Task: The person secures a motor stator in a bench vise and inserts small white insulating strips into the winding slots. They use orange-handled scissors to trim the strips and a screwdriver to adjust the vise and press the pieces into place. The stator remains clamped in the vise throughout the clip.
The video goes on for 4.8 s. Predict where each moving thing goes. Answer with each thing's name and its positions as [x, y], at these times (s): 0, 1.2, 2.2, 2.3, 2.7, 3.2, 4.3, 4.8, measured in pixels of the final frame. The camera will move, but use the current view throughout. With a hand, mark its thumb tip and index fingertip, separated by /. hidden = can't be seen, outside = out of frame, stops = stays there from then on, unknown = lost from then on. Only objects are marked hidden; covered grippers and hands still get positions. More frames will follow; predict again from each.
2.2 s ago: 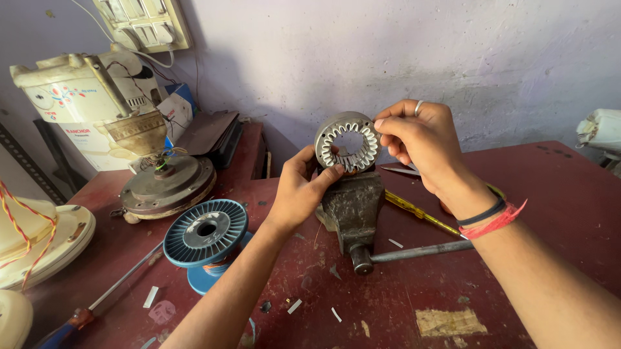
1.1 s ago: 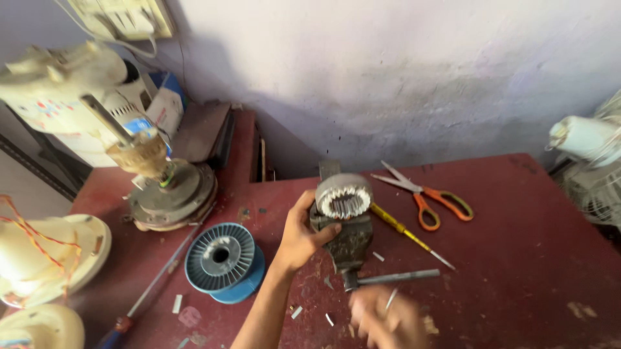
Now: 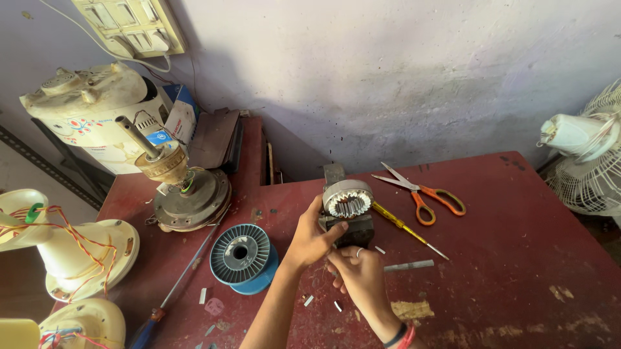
left hand: [344, 225]/[339, 201] [345, 222]/[342, 199] [330, 229]/[337, 195] [326, 231]/[333, 194] [324, 248]/[318, 224] [351, 247]/[343, 224] [360, 238]/[350, 221] [357, 241]/[347, 224]
right hand: [330, 254]/[329, 261] [349, 208]/[350, 211] [353, 228]/[353, 218] [350, 242]/[348, 235] [394, 280]/[396, 270] [385, 271]/[385, 261] [371, 268]/[389, 268] [369, 275]/[399, 283]

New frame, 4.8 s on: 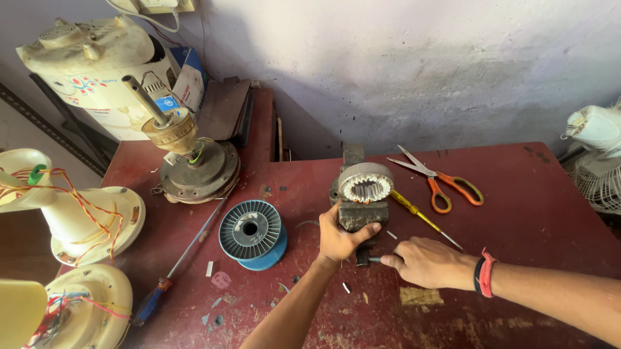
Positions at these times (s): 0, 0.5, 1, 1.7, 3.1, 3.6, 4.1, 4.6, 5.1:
metal bench vise with handle: [363, 215] [367, 216] [365, 217] [377, 209] [360, 209] [355, 210] [360, 199] [358, 203] [364, 214]
left hand: [377, 226]/[367, 207] [382, 226]/[370, 206] [354, 229]/[331, 200] [379, 232]/[346, 184] [365, 163]/[359, 172] [363, 162]/[358, 170] [359, 154]/[359, 159] [363, 162]/[360, 166] [331, 171]/[336, 163]
right hand: [385, 260]/[414, 269] [394, 261]/[414, 267] [424, 246]/[426, 251] [421, 175]/[421, 183] [416, 157]/[414, 169] [415, 149]/[411, 167] [413, 131]/[407, 153] [425, 146]/[416, 167] [417, 226]/[404, 236]

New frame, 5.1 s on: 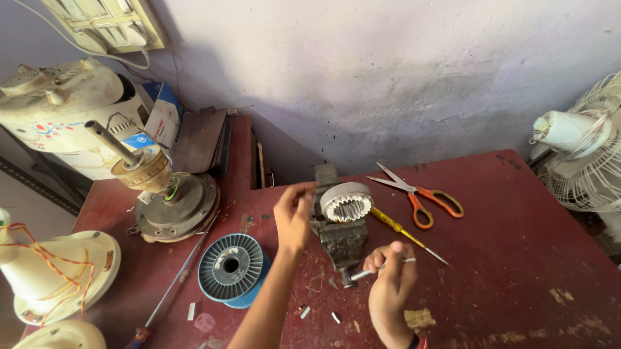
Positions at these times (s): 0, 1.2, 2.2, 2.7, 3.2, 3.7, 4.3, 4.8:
left hand: [308, 194]/[313, 186] [354, 286]/[346, 276] [331, 283]/[330, 274] [322, 225]/[320, 206] [321, 225]/[321, 203] [324, 225]/[318, 204] [330, 207]/[335, 187] [335, 202]/[339, 184]
right hand: [398, 245]/[386, 257] [355, 261]/[356, 254] [369, 216]/[364, 199] [369, 212]/[364, 196] [365, 210]/[360, 194] stops

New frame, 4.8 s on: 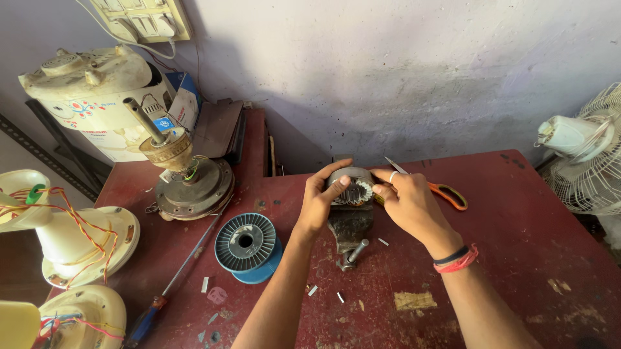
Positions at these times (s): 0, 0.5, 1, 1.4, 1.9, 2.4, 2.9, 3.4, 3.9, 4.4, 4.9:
metal bench vise with handle: [350, 221] [351, 218] [355, 220] [362, 217] stops
right hand: [376, 185]/[371, 172] [364, 246]/[369, 232] [371, 246]/[369, 242] [383, 239]/[384, 228] [351, 260]/[350, 248] [335, 278]/[330, 269] [378, 257]/[383, 254] [424, 219]/[420, 223] [349, 250]/[352, 241] [315, 289]/[320, 287] [323, 294]/[371, 244]

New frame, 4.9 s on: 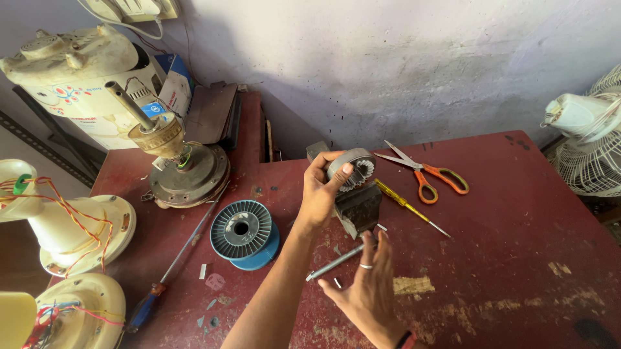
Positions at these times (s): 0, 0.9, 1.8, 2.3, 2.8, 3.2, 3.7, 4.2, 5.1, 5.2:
right hand: [319, 281]/[367, 231] [344, 252]/[376, 231] [362, 247]/[365, 250] [412, 215]/[409, 217] [355, 239]/[358, 235] [325, 276]/[327, 267] [377, 233]/[374, 238] [430, 196]/[427, 202] [422, 190]/[420, 194] [422, 191]/[420, 194]

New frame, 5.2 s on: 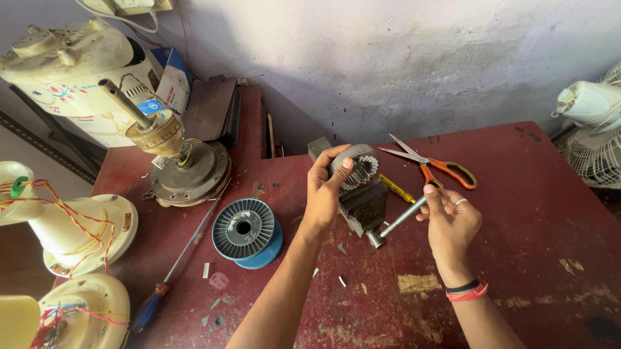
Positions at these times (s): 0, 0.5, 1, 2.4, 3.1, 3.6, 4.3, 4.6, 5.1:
right hand: [430, 188]/[428, 190] [430, 189]/[428, 191] [426, 210]/[427, 216] [348, 261]/[369, 234] [297, 282]/[313, 277] [323, 282]/[324, 268] [379, 228]/[380, 219] [398, 218]/[401, 209] [423, 213]/[432, 207]

